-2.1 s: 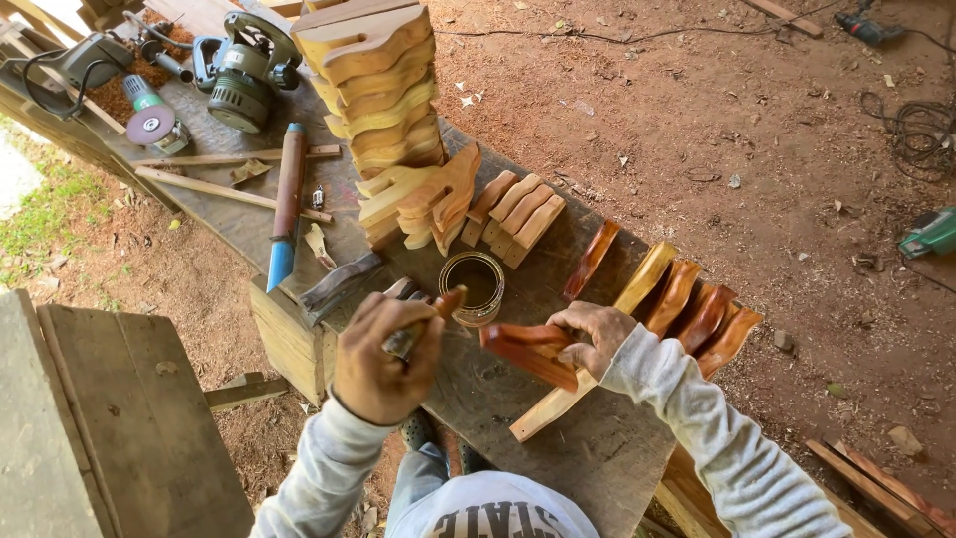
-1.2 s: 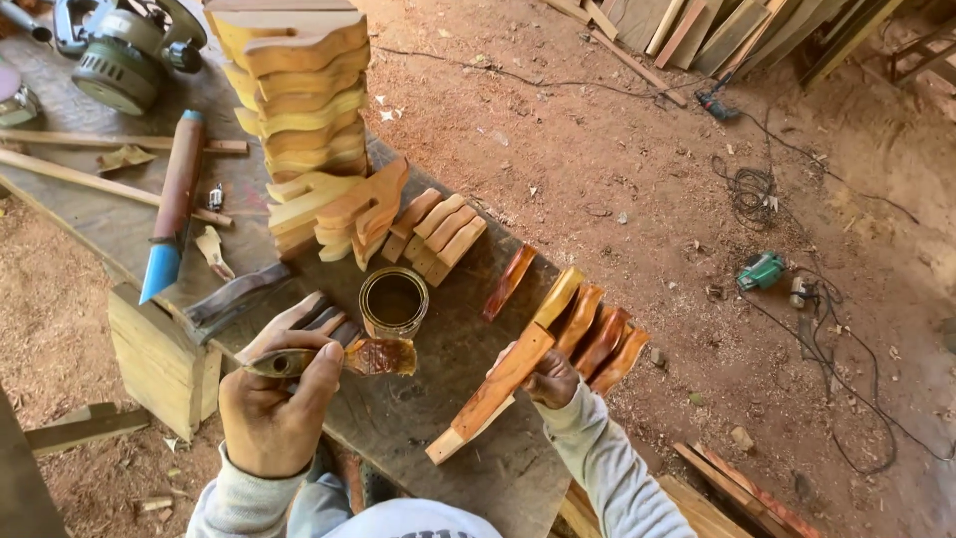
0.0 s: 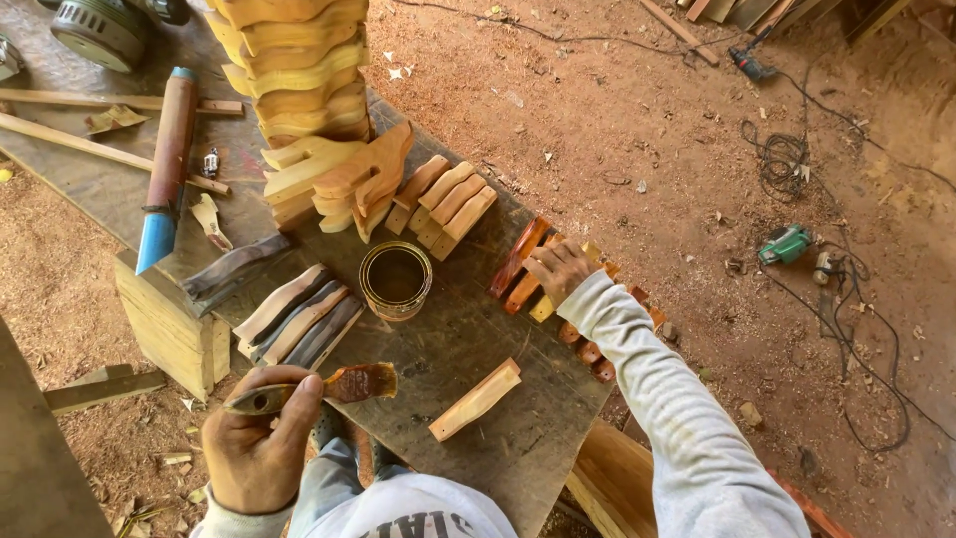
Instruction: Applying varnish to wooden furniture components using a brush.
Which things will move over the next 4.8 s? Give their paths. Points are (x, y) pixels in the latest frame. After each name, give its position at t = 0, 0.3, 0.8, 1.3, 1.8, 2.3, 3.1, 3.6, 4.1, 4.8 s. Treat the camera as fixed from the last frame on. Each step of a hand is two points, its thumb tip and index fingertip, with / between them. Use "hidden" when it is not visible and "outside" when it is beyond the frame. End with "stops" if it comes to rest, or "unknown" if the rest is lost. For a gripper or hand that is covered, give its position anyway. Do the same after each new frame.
varnish brush: (321, 390) (355, 392) (343, 397) (401, 391) (419, 348) (415, 356) (495, 385) (346, 318) (332, 343) (352, 396)
orange-brown varnished wooden bracket: (529, 284) (548, 265) stops
dark red varnished wooden bracket: (518, 257) (518, 257) (504, 258) (502, 270) (501, 283) (496, 286) (479, 300) (478, 310) (495, 243) (522, 241)
left hand: (317, 387)/(316, 384) (354, 389)/(355, 386) (340, 395)/(342, 393) (411, 428)/(408, 410) (423, 383)/(432, 364) (418, 373)/(411, 360) (497, 416)/(504, 400) (349, 326)/(344, 313) (324, 349)/(319, 340) (337, 400)/(340, 398)
right hand: (540, 265)/(527, 260) (530, 273)/(511, 252) (528, 250)/(506, 246) (537, 251)/(502, 244) (538, 263)/(499, 258) (523, 284)/(502, 263) (507, 309)/(494, 286) (513, 319)/(492, 291) (535, 235)/(502, 214) (515, 375)/(481, 332)

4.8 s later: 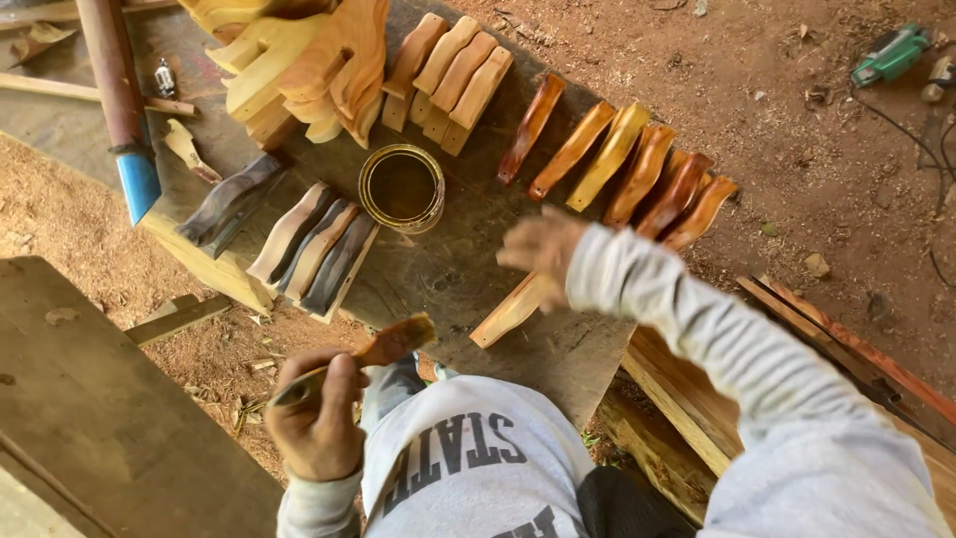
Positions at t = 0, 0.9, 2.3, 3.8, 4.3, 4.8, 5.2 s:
varnish brush: (361, 359) (438, 367) (429, 190) (367, 200) (470, 304) (436, 266) (487, 305)
pale orange wooden bracket: (509, 309) (516, 337) (566, 318) (479, 247) (516, 286) (528, 293) (540, 295)
left hand: (345, 366)/(349, 362) (434, 366)/(433, 375) (438, 199)/(434, 190) (371, 190)/(367, 193) (454, 300)/(455, 286) (447, 277)/(449, 271) (492, 333)/(501, 333)
right hand: (540, 291)/(496, 250) (553, 331)/(544, 317) (575, 347)/(571, 311) (500, 260)/(484, 266) (560, 280)/(520, 291) (569, 291)/(533, 297) (584, 299)/(531, 295)

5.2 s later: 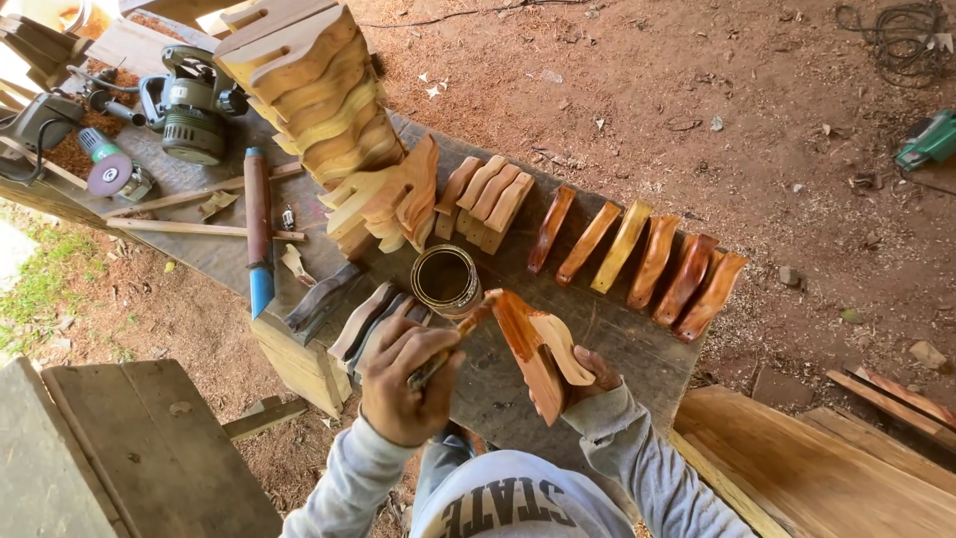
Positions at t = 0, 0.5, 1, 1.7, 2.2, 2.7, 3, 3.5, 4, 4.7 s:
varnish brush: (456, 332) (474, 351) (451, 380) (437, 368) (445, 316) (437, 380) (478, 396) (485, 394) (486, 393) (452, 383)
pale orange wooden bracket: (539, 348) (558, 323) (576, 313) (567, 309) (532, 346) (553, 328) stops
left hand: (462, 356)/(467, 353) (459, 358)/(457, 356) (448, 377)/(444, 382) (436, 367)/(431, 375) (423, 313)/(433, 319) (433, 391)/(432, 394) (480, 408)/(476, 404) (485, 412)/(479, 407) (484, 406)/(480, 405) (436, 392)/(433, 398)
right hand: (580, 351)/(536, 351) (566, 378)/(561, 273) (557, 376)/(553, 294) (553, 386)/(547, 331) (531, 403)/(532, 344) (559, 381)/(552, 363) (552, 380)/(541, 345) (559, 364)/(538, 339) (558, 352)/(537, 332) (576, 341)/(544, 324)

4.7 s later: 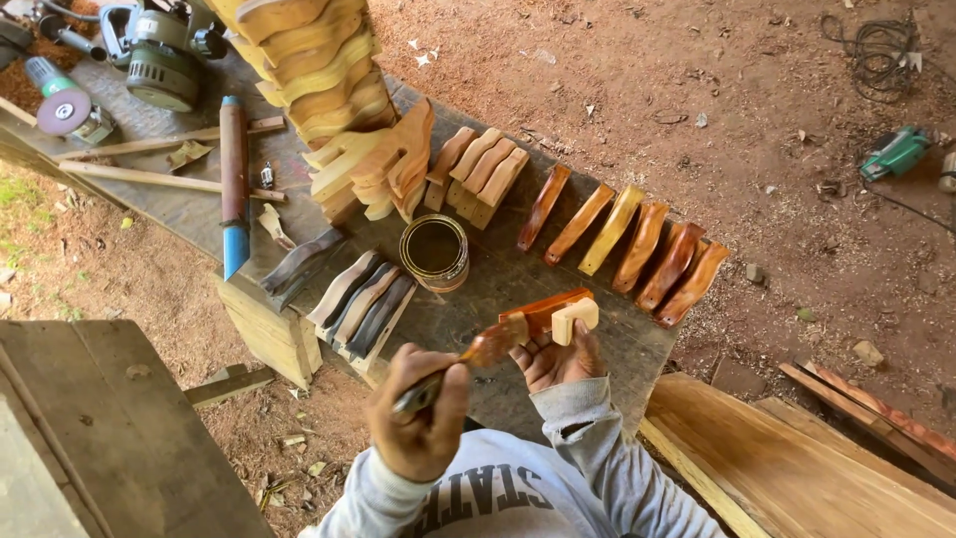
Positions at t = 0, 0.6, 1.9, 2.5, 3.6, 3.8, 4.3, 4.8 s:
varnish brush: (465, 360) (484, 365) (492, 366) (496, 366) (449, 336) (456, 338) (529, 365) (476, 319)
pale orange wooden bracket: (553, 315) (561, 320) (552, 315) (545, 319) (568, 320) (552, 310) (517, 319) (522, 320)
left hand: (448, 367)/(444, 374) (472, 375)/(469, 370) (494, 379)/(490, 367) (498, 384)/(496, 374) (454, 341)/(449, 335) (455, 352)/(447, 340) (519, 369)/(544, 360) (490, 319)/(489, 317)
right hand: (581, 328)/(548, 309) (583, 331)/(553, 311) (577, 333)/(553, 304) (575, 337)/(545, 313) (561, 337)/(557, 322) (531, 351)/(553, 315) (533, 366)/(562, 306) (542, 353)/(564, 314)

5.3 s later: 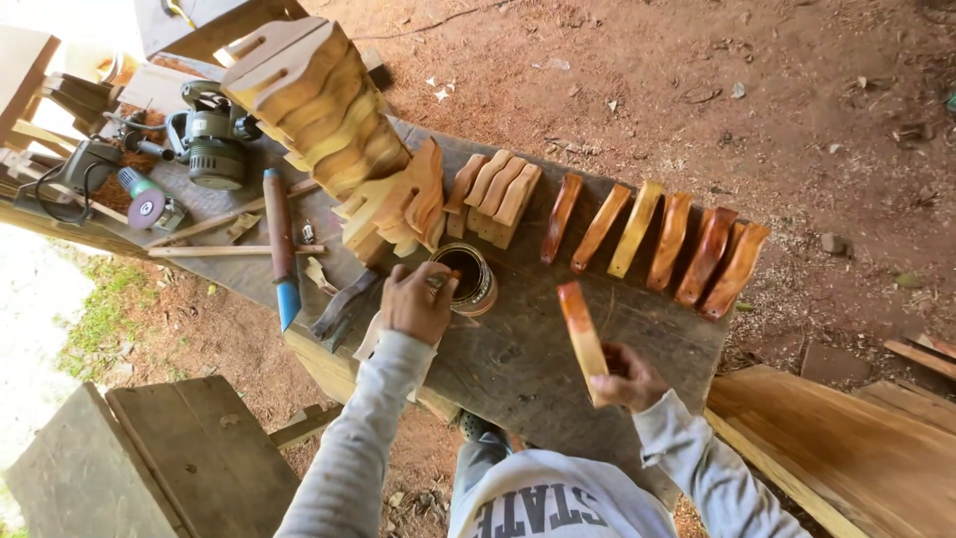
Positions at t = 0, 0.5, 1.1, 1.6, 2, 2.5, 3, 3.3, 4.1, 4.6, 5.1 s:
varnish brush: (445, 279) (419, 266) (402, 266) (437, 277) (387, 308) (438, 337) (430, 342) (423, 347) (474, 338) (469, 337) (487, 331)
pale orange wooden bracket: (584, 341) (593, 363) (581, 338) (577, 337) (567, 346) (595, 335) (548, 363) (552, 362) (641, 347) (634, 333) (557, 360)
left hand: (453, 282)/(447, 274) (429, 264)/(419, 259) (408, 260)/(396, 257) (435, 269)/(432, 265) (355, 301)/(365, 308) (421, 324)/(429, 326) (418, 329)/(429, 335) (410, 327)/(423, 336) (464, 323)/(469, 331) (448, 325)/(457, 330) (481, 319)/(486, 326)
right hand: (587, 388)/(587, 351) (605, 380)/(586, 326) (569, 368)/(594, 315) (564, 374)/(587, 316) (588, 375)/(590, 324) (609, 379)/(619, 310) (551, 401)/(565, 332) (569, 410)/(573, 336) (668, 388)/(685, 313) (634, 377)/(642, 303) (551, 404)/(568, 344)

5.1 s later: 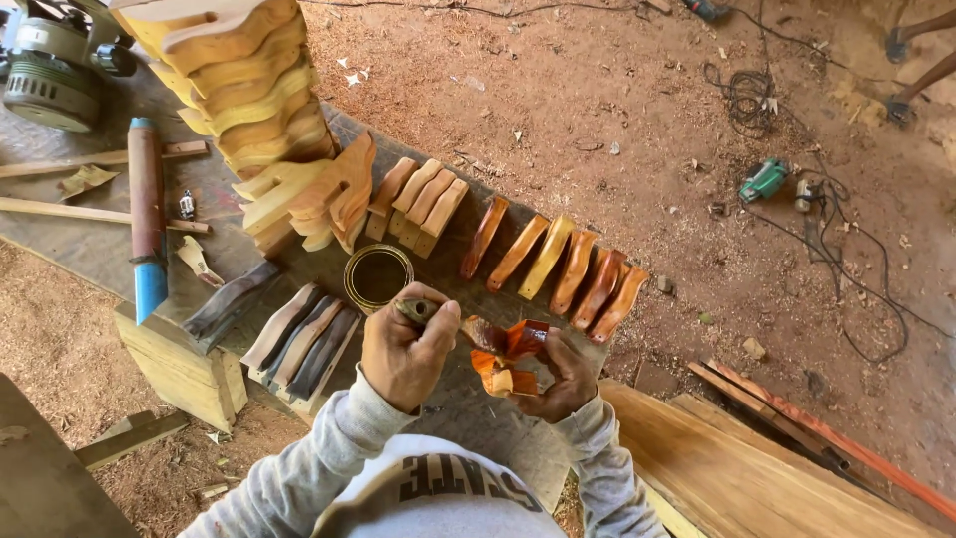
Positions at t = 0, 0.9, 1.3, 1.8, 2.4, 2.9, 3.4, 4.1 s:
varnish brush: (460, 324) (488, 310) (489, 357) (488, 365) (485, 360) (462, 365) (481, 354) (472, 347)
pale orange wooden bracket: (508, 359) (523, 375) (534, 348) (540, 352) (553, 338) (555, 341) (564, 328) (535, 323)
left hand: (456, 311)/(460, 319) (485, 304)/(488, 298) (471, 354)/(471, 352) (480, 381)/(487, 370) (484, 376)/(485, 368) (463, 365)/(461, 360) (469, 356)/(462, 358) (469, 354)/(470, 351)
right hand: (499, 401)/(519, 344) (513, 415)/(515, 339) (553, 393)/(543, 332) (562, 392)/(544, 347) (575, 385)/(569, 318) (586, 370)/(579, 312) (599, 345)/(598, 316) (565, 332)/(567, 303)

